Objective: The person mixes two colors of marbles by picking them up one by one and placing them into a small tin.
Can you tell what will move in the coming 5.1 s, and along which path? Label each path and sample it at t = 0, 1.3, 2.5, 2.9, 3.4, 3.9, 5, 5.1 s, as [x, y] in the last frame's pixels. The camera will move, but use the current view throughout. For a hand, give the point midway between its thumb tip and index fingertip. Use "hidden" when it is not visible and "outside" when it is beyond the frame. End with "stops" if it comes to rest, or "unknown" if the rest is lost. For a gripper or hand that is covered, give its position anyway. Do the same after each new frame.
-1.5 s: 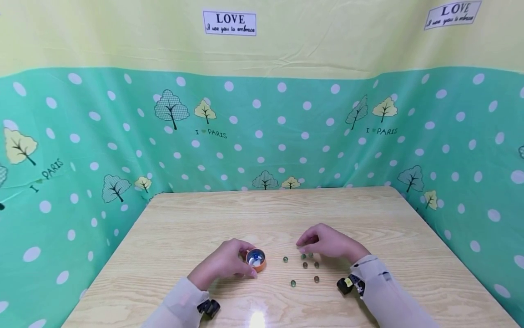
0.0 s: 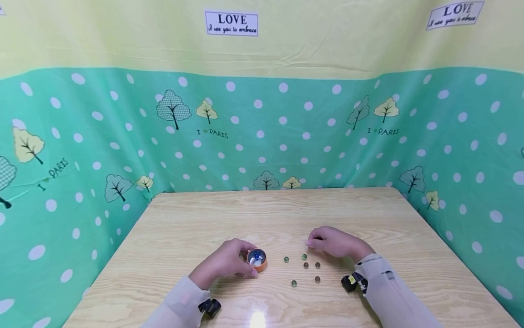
green glass marble: hidden hidden [281, 235] [276, 235] [268, 236] [262, 243] [260, 252] [260, 252]
right hand: [306, 247] [299, 243] [278, 240] [271, 240] [263, 241] [256, 247] [254, 256] [254, 256]

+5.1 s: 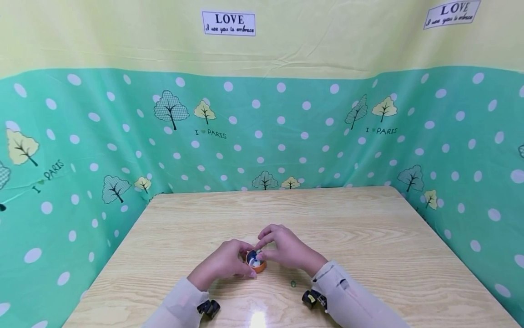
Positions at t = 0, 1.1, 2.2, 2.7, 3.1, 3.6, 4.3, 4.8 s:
green glass marble: [259, 252] [252, 262] stops
right hand: [253, 257] [253, 257] [262, 260] [276, 258] [287, 258] [301, 259] stops

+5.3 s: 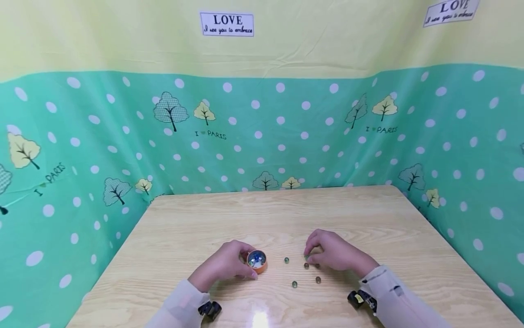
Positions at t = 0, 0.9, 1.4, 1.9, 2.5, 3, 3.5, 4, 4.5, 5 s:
green glass marble: [307, 257] [299, 252] [291, 250] [285, 249] [274, 249] [268, 250] [262, 253] [260, 253] stops
right hand: [305, 261] [298, 253] [289, 252] [282, 252] [270, 252] [264, 253] [259, 256] [256, 257] stops

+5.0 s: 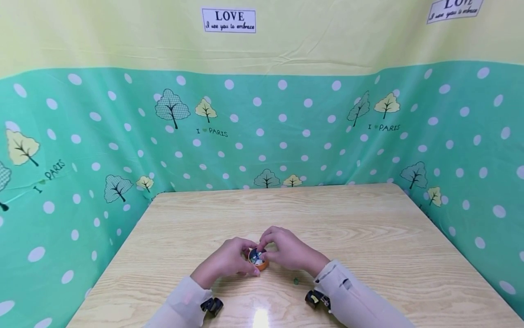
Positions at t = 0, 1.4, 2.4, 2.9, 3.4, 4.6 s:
right hand: [256, 259] [256, 259] [264, 254] [267, 255] [272, 258] [285, 263]

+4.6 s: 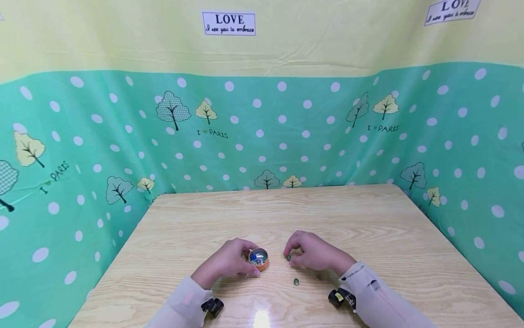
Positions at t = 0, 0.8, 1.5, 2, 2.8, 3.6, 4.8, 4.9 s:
green glass marble: [288, 258] [289, 258] [287, 257] [288, 257] [283, 248] [278, 245] [264, 246] [263, 247]
right hand: [285, 263] [286, 263] [286, 262] [286, 262] [279, 250] [275, 248] [260, 249] [260, 250]

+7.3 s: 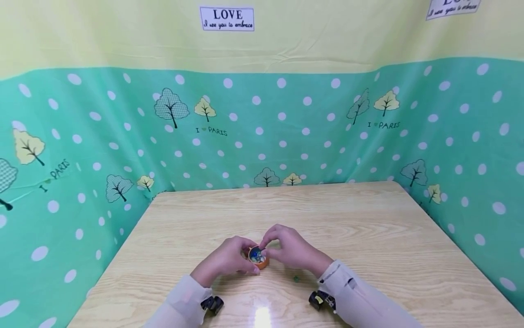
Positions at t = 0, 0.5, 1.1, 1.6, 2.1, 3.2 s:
right hand: [258, 254] [266, 246] [280, 247] [293, 253] [300, 256] [304, 263]

